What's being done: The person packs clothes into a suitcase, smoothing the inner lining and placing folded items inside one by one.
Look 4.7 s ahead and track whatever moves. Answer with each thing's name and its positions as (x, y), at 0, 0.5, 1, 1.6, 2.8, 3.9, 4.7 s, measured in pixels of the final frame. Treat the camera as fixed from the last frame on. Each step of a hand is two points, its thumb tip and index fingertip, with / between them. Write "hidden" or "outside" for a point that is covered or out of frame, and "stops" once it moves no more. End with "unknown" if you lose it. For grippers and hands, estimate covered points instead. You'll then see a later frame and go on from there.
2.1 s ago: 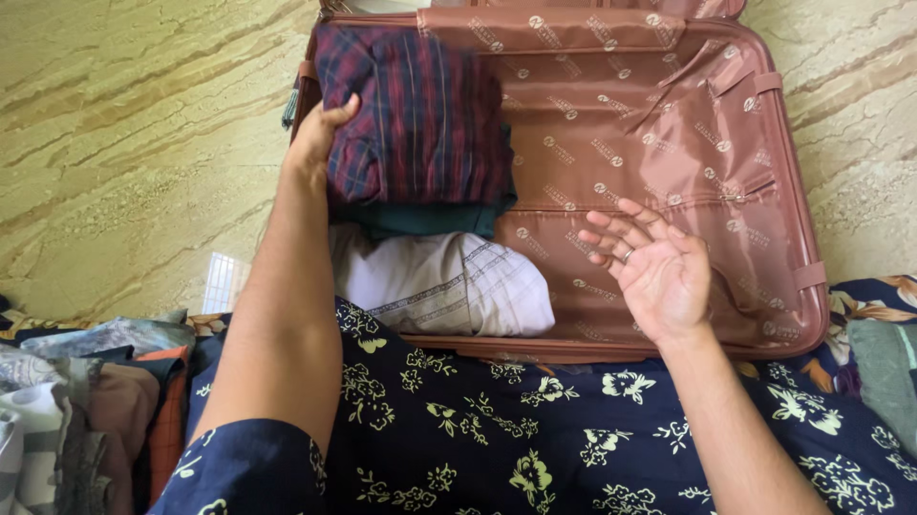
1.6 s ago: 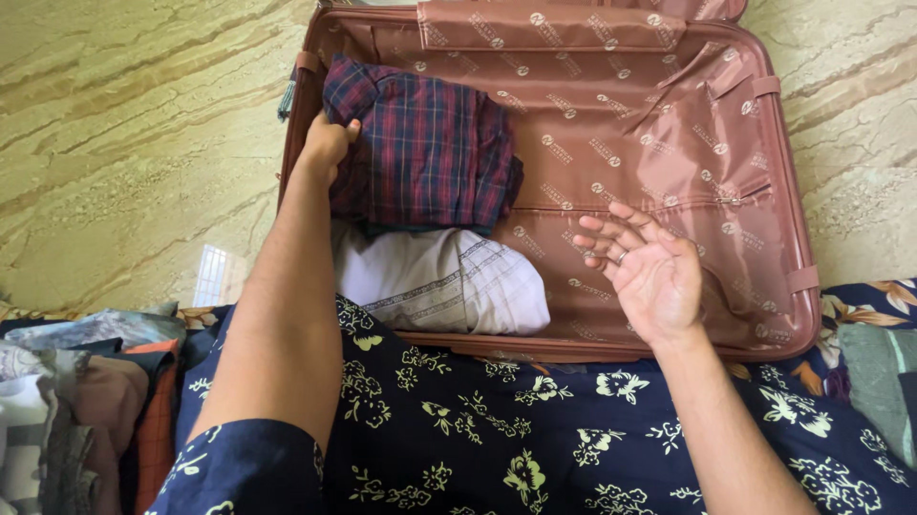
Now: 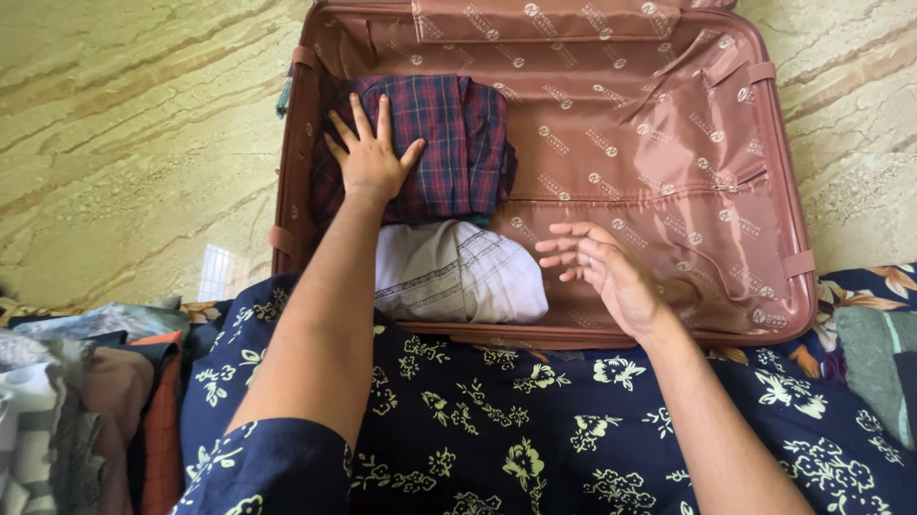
white shirt with abstract grey and beige print: (23, 436) (23, 436) (23, 436) (23, 436) outside outside (368, 345)
left hand: (424, 144)/(381, 97) (442, 174)/(394, 134) (456, 202)/(416, 175) (486, 263)/(458, 225) (55, 375)/outside outside outside
right hand: (585, 244)/(554, 230) (590, 249)/(561, 237) (563, 275)/(559, 262) (558, 313)/(555, 305) (541, 305)/(537, 299) (550, 302)/(546, 294) (558, 343)/(447, 331)

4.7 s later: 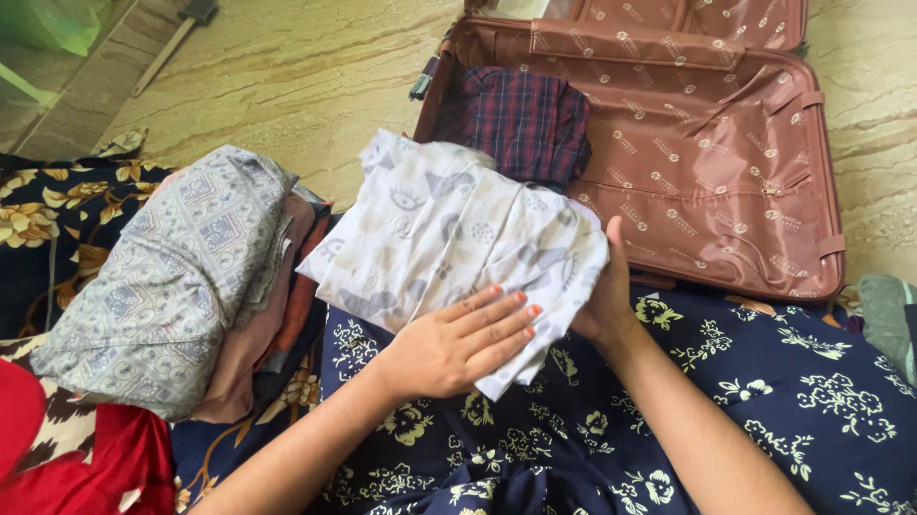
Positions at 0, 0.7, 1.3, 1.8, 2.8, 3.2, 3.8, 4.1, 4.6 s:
white shirt with abstract grey and beige print: (458, 255) (461, 259) (543, 214) (658, 235) (684, 232) (686, 236) (741, 220) (731, 201) (699, 203)
left hand: (494, 360)/(532, 322) (461, 285)/(503, 170) (589, 179)/(602, 176) (717, 260)/(777, 252) (619, 171)/(634, 196) (607, 166)/(619, 195) (634, 184)/(660, 206) (631, 187)/(648, 193) (614, 180)/(612, 179)
right hand: (619, 218)/(535, 214) (566, 310)/(566, 278) (791, 177)/(684, 171) (732, 194)/(666, 173) (728, 201)/(676, 180) (725, 203)/(676, 184) (763, 201)/(722, 181) (763, 198)/(726, 177) unknown

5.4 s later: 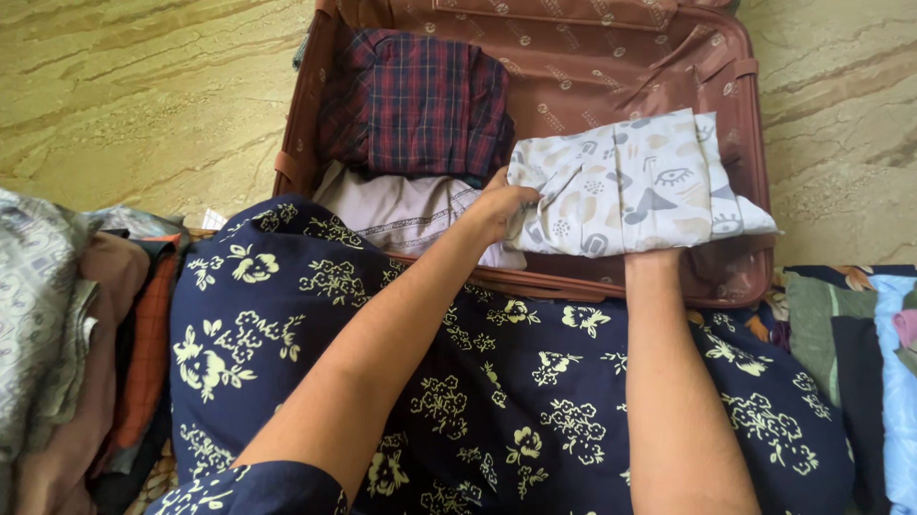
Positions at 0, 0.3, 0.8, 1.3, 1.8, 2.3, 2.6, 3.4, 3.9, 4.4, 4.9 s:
white shirt with abstract grey and beige print: (628, 186) (615, 159) (584, 153) (587, 149) (586, 135) (582, 127) (581, 130) (585, 148) stops
left hand: (537, 195)/(527, 168) (531, 179)/(518, 151) (524, 157)/(516, 141) (499, 120)/(508, 136) (546, 218)/(546, 145) (513, 168)/(534, 127) (518, 169)/(541, 131) (516, 222)/(511, 200) (513, 238)/(505, 202) (508, 235)/(496, 214) (503, 228)/(491, 216)

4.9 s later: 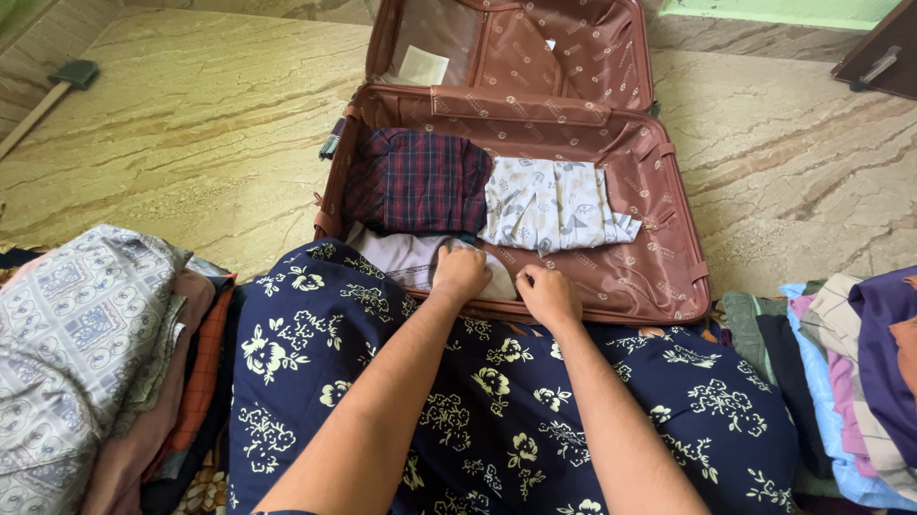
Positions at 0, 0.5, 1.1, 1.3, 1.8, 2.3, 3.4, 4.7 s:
grey-blue tile-patterned shirt: (79, 358) (79, 358) (79, 358) (79, 358) (79, 358) (17, 375) outside (632, 333)
left hand: (488, 271)/(477, 263) (486, 265)/(478, 260) (496, 219)/(494, 201) (393, 182)/(382, 140) (169, 308)/(64, 264) (174, 311)/(83, 265) (67, 291)/(17, 269) (540, 264)/(577, 277)
right hand: (519, 277)/(522, 277) (516, 279)/(520, 276) (520, 274)/(525, 262) (519, 276)/(521, 266) (520, 278)/(517, 276) (521, 278)/(518, 277) (524, 278)/(520, 276) (639, 231)/(599, 211)

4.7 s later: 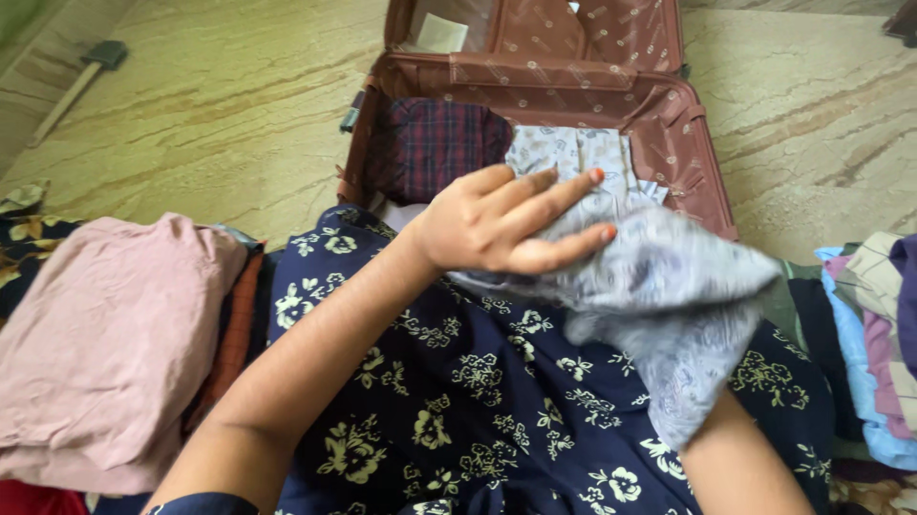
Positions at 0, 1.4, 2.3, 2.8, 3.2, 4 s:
grey-blue tile-patterned shirt: (659, 293) (624, 203) (551, 220) (565, 217) (557, 209) (555, 227)
left hand: (567, 215)/(606, 223) (546, 280)/(619, 225) (512, 164)/(570, 176) (502, 154)/(569, 175) (492, 149)/(546, 165) (515, 159)/(542, 184)
right hand: (667, 193)/(625, 175) (664, 203)/(631, 187) (569, 238)/(563, 194) (581, 233)/(546, 221) (581, 220)/(551, 199) (573, 216)/(558, 202)

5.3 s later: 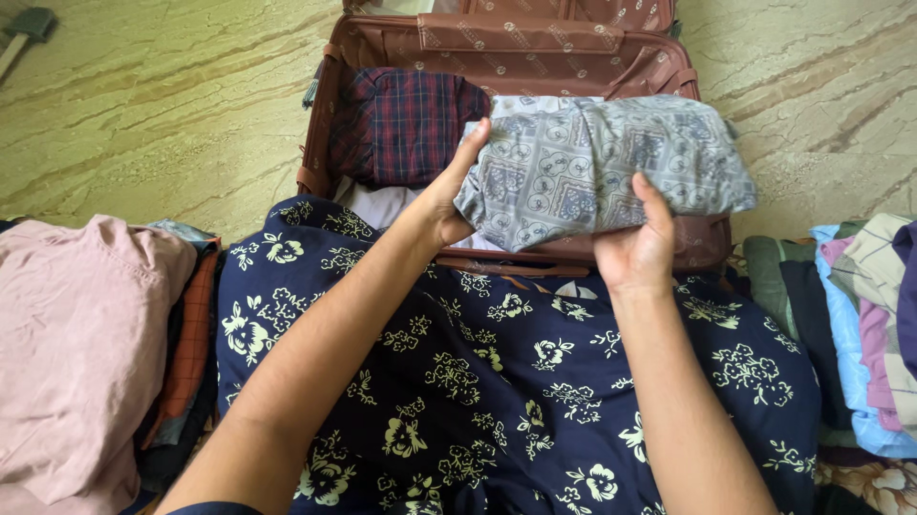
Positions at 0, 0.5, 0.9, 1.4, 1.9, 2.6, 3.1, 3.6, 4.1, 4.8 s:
grey-blue tile-patterned shirt: (599, 169) (581, 177) (586, 172) (598, 161) (610, 167) (593, 202) (586, 209) (590, 217) (580, 221) (574, 221)
left hand: (482, 125)/(522, 148) (486, 172)/(502, 174) (488, 168)/(499, 167) (486, 136)/(506, 142) (516, 163)/(513, 154) (517, 210)/(507, 183) (514, 215)/(499, 189) (514, 224)/(504, 197) (512, 221)/(501, 198) (494, 204)/(484, 200)
right hand: (637, 179)/(636, 154) (597, 189)/(597, 167) (672, 170)/(615, 144) (685, 163)/(640, 136) (692, 175)/(650, 148) (622, 193)/(611, 186) (613, 202)/(603, 197) (609, 216)/(613, 205) (634, 177)/(705, 141) (555, 250)/(585, 200)

